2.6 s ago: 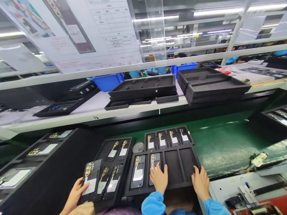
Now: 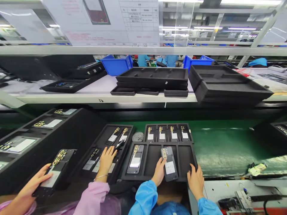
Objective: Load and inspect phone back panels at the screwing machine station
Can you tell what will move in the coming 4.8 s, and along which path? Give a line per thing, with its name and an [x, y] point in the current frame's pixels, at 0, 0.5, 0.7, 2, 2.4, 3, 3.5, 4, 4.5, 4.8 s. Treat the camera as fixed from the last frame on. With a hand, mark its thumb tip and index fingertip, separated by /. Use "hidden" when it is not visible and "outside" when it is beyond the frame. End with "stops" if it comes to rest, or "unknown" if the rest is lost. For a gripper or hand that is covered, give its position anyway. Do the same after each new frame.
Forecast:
phone back panel with white label: [170, 163] [169, 162] [169, 162] hidden hidden [175, 161] stops
dark electric screwdriver: [115, 149] [115, 149] [115, 149] [108, 157] [114, 150] [128, 137] [137, 142] [150, 155] stops
left hand: [166, 158]/[167, 158] [165, 157]/[166, 157] [166, 159]/[166, 157] [105, 166]/[101, 160] [110, 156]/[110, 154] [126, 140]/[125, 138] [132, 148]/[131, 143] [142, 162]/[144, 154] [132, 144]/[133, 143] [135, 143]/[135, 143]

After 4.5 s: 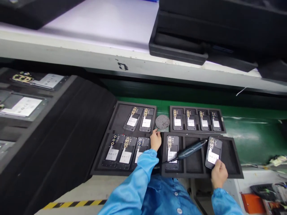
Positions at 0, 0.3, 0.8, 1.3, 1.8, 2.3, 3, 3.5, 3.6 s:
left hand: [160, 130]/[159, 128] [160, 127]/[158, 126] [160, 127]/[160, 127] [161, 129]/[160, 129] [160, 128]/[158, 128] [160, 131]/[157, 130] [160, 121]/[161, 119] [188, 158]/[187, 145] [187, 158]/[187, 146]

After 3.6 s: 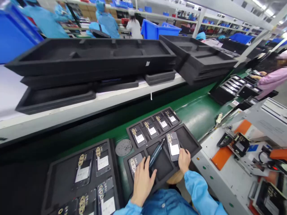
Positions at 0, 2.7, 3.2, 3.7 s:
phone back panel with white label: [174, 146] hidden [286, 207] [266, 196]
phone back panel with white label: hidden [228, 174] [231, 173] [234, 172]
left hand: [153, 169]/[150, 157] [234, 176]/[232, 175] unknown

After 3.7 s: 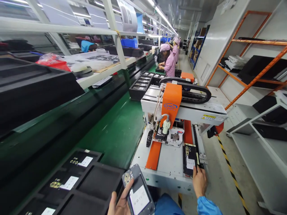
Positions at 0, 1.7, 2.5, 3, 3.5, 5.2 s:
phone back panel with white label: [138, 192] outside outside outside stops
right hand: [195, 166]/[195, 166] outside outside outside outside outside

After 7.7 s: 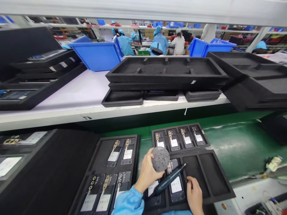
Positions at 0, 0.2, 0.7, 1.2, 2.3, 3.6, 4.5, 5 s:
round grey screw dish: [160, 159] [158, 158] [156, 157] [151, 149] [151, 146] [144, 144] [147, 144] [148, 144]
left hand: [159, 170]/[153, 159] [158, 168]/[151, 158] [157, 167]/[151, 157] [152, 157]/[145, 148] [154, 154]/[145, 146] [147, 150]/[140, 143] unknown
right hand: [189, 181]/[186, 179] [189, 181]/[186, 179] [189, 181]/[186, 179] [189, 182]/[186, 179] [189, 181]/[187, 179] [189, 182]/[187, 180] outside outside

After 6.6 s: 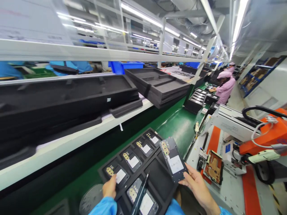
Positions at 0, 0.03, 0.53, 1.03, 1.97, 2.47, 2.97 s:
phone back panel with white label: [173, 159] [172, 161] [160, 180] [158, 182] stops
phone back panel with white label: [117, 173] [118, 174] [118, 174] [124, 171] [182, 156] [215, 163] [216, 165]
left hand: [116, 170]/[116, 175] [116, 170]/[116, 175] [118, 171]/[119, 174] [121, 184]/[122, 171] [134, 178]/[133, 172] unknown
right hand: [184, 174]/[179, 164] [182, 174]/[178, 165] [169, 185]/[165, 180] [160, 186]/[155, 180] [195, 182]/[188, 171] [215, 174]/[209, 164] [211, 175]/[209, 168]

